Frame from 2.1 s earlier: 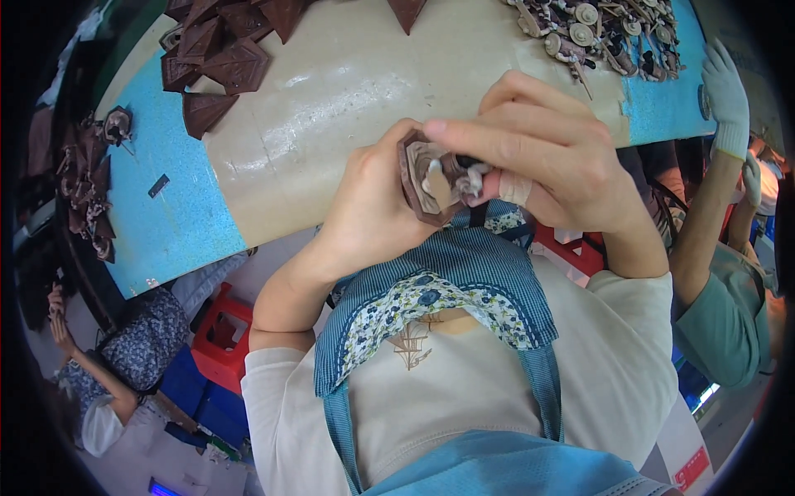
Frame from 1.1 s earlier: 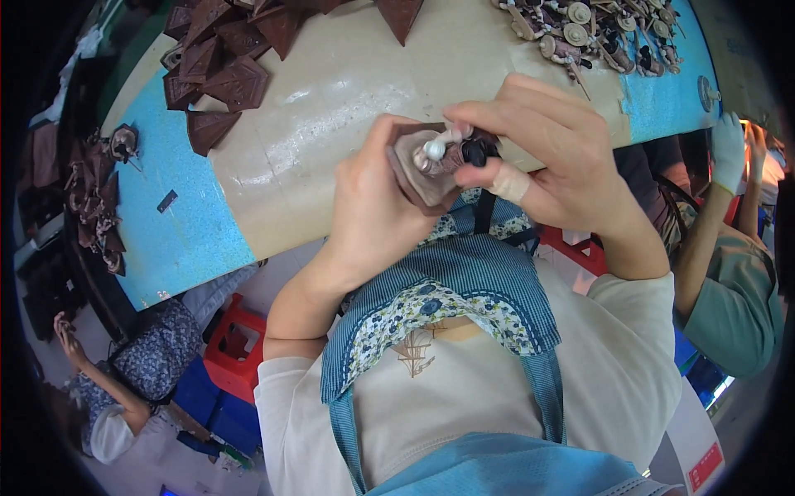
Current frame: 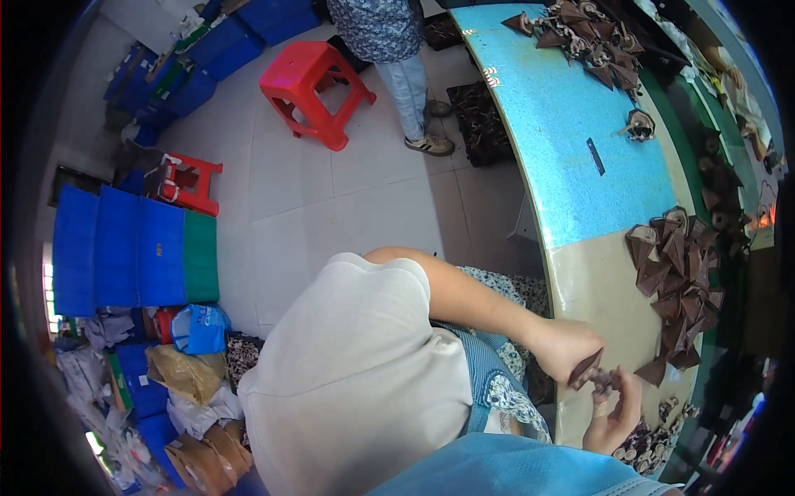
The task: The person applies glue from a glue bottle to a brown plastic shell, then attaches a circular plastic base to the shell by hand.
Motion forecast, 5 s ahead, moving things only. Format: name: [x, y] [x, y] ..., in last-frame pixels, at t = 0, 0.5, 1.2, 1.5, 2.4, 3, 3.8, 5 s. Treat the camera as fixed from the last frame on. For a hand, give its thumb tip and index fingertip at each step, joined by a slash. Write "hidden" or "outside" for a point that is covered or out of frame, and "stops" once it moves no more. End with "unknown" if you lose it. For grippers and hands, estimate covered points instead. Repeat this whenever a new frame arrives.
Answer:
brown faceted plastic shell: [584, 368] [591, 379] [586, 387] [574, 402] [638, 193] [642, 184] [648, 170] [648, 170]
small figurine with circular base: [602, 379] [604, 392] [603, 405] [594, 412] [657, 191] [658, 184] [657, 173] [657, 173]
brown faceted plastic shell: hidden hidden hidden hidden [687, 234] [681, 222] [636, 325] [596, 393]
small translucent glue bottle: [674, 375] [674, 375] [674, 375] [674, 375] [674, 375] [674, 375] [649, 431] [642, 437]
left hand: [564, 387]/[580, 368] [575, 380]/[594, 359] [570, 392]/[585, 375] [547, 428]/[555, 410] [637, 230]/[653, 185] [670, 203]/[681, 202] [637, 325]/[637, 326] [589, 425]/[617, 397]
right hand: [599, 394]/[616, 374] [607, 403]/[626, 383] [628, 427]/[633, 397] [594, 421]/[625, 404] [601, 412]/[599, 407] [638, 416]/[646, 412] [646, 431]/[653, 425] [612, 442]/[630, 437]

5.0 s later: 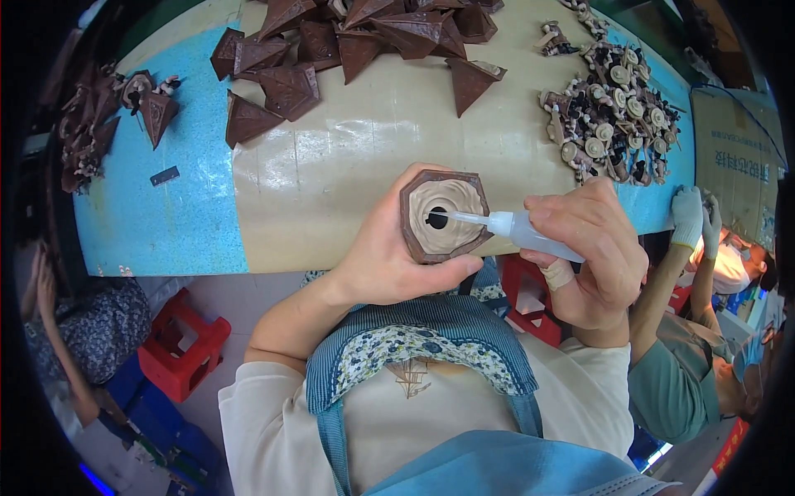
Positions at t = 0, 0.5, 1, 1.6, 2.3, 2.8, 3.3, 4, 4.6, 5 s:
brown faceted plastic shell: [443, 216] [445, 218] [420, 159] [391, 146] [388, 185] [392, 167] [405, 179] [456, 232] [463, 242] [428, 233]
small figurine with circular base: [555, 40] [555, 40] [555, 40] [545, 40] [552, 157] [500, 188] [481, 208] [484, 244] [496, 242] [456, 218]
small translucent glue bottle: [537, 232] [548, 231] [528, 46] [506, 46] stops
left hand: [475, 271]/[462, 184] [479, 268]/[464, 192] [440, 216]/[415, 109] [428, 153]/[360, 121] [462, 160]/[324, 214] [440, 246]/[396, 126] [464, 208]/[442, 179] [475, 271]/[474, 194] [497, 296]/[499, 211] [432, 299]/[458, 231]
right hand: [528, 248]/[539, 215] [539, 246]/[549, 217] [518, 58]/[520, 30] [536, 39]/[560, 41] [550, 157]/[551, 136] [504, 204]/[491, 171] [464, 223]/[482, 194] [492, 259]/[498, 239] [495, 263]/[497, 235] [500, 223]/[461, 200]

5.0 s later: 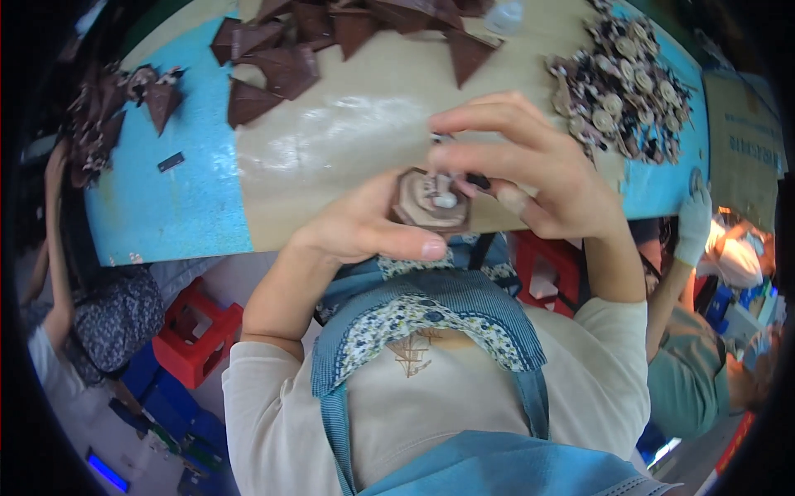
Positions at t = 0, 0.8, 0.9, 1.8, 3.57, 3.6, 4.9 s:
brown faceted plastic shell: [248, 103] [263, 142] [304, 152] [438, 182] [396, 149] [393, 149] [409, 142]
small figurine with circular base: hidden hidden hidden hidden [552, 78] [549, 77] [500, 162]
small translucent glue bottle: [504, 15] [502, 17] [506, 18] [534, 197] [492, 17] stops
left hand: [430, 267]/[460, 199] [227, 127]/[250, 123] [254, 143]/[286, 135] [473, 235]/[446, 141] [457, 157]/[356, 134] [458, 157]/[354, 138] [457, 199]/[425, 126]
right hand: [501, 190]/[455, 164] [503, 26]/outside [499, 26]/[502, 5] [537, 218]/[539, 180] [546, 77]/[562, 59] [544, 76]/[558, 58] [488, 188]/[494, 144]

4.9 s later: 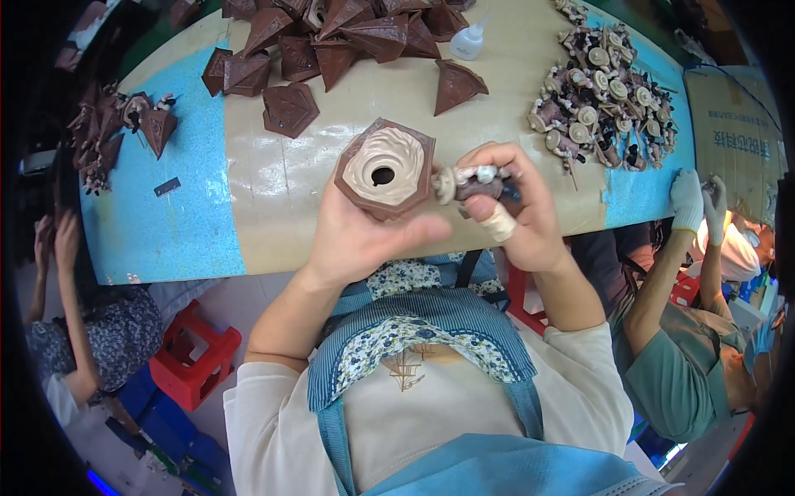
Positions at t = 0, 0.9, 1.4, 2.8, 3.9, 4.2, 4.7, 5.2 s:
brown faceted plastic shell: [385, 171] [442, 228] [419, 218] hidden [139, 52] stops
small figurine with circular base: [475, 184] [452, 236] [423, 199] hidden hidden hidden hidden hidden
brown faceted plastic shell: [289, 109] [289, 109] [289, 109] [146, 368] [424, 190] [418, 190] [407, 189] [383, 153]
small translucent glue bottle: [467, 42] [467, 42] [467, 42] [542, 12] [517, 195] [515, 199] [551, 117] [497, 38]
left hand: [434, 220]/[403, 153] [453, 272]/[452, 189] [404, 273]/[445, 210] [136, 362]/[142, 369] [464, 243]/[434, 152] unknown
right hand: [464, 208]/[468, 167] [463, 260]/[454, 236] [462, 201]/[413, 194] [535, 11]/outside [514, 215]/[513, 179] [513, 220]/[512, 180] [539, 135]/[549, 95] [538, 77]/[531, 48]

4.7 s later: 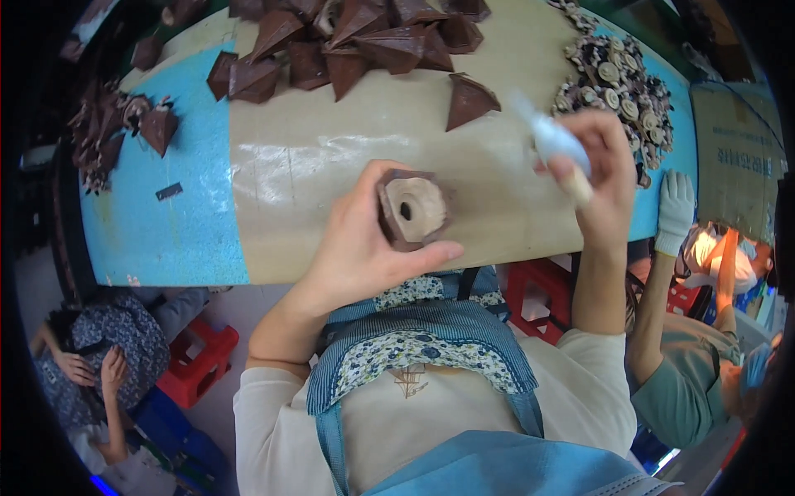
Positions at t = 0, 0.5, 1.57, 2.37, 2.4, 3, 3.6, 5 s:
brown faceted plastic shell: [414, 210] [396, 175] [329, 192] [393, 214] [392, 218] [421, 231] [453, 252] [437, 227]
small figurine with circular base: hidden hidden [487, 177] [473, 215] [474, 215] [495, 237] [479, 268] [450, 234]
small translucent glue bottle: [559, 144] [509, 55] stops
left hand: [456, 259]/[424, 183] [408, 215]/[369, 137] [412, 179]/[284, 190] [448, 232]/[420, 191] [445, 233]/[420, 190] [449, 275]/[433, 186] [475, 283]/[471, 212] [449, 252]/[445, 210]
right hand: [547, 160]/[558, 120] [549, 96]/[543, 66] [487, 190]/[502, 154] [469, 233]/[473, 196] [471, 231]/[472, 195] [470, 254]/[482, 216] [469, 273]/[466, 258] [438, 232]/[416, 196]

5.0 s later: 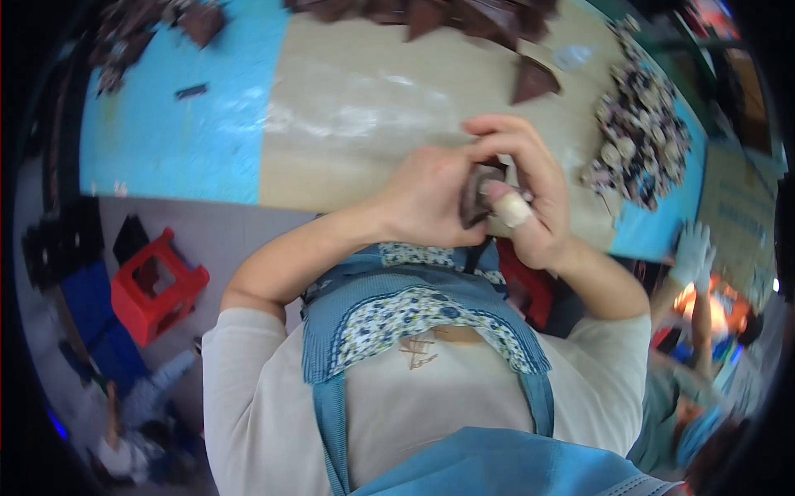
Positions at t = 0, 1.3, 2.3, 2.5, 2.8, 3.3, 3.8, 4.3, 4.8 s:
brown faceted plastic shell: [478, 193] [507, 204] [514, 206] stops
left hand: [484, 221]/[490, 180] [501, 207]/[495, 177] [503, 206]/[502, 180] [503, 203]/[501, 178] [502, 205]/[501, 177] [501, 207]/[500, 180] [504, 204]/[501, 177] [502, 208]/[501, 180] [501, 199]/[497, 173]
right hand: [496, 193]/[481, 154] [508, 184]/[504, 144] [513, 184]/[507, 148] [514, 183]/[506, 147] [516, 183]/[507, 150] [519, 185]/[509, 152] [519, 184]/[508, 151] [520, 184]/[511, 151] [522, 178]/[506, 146]

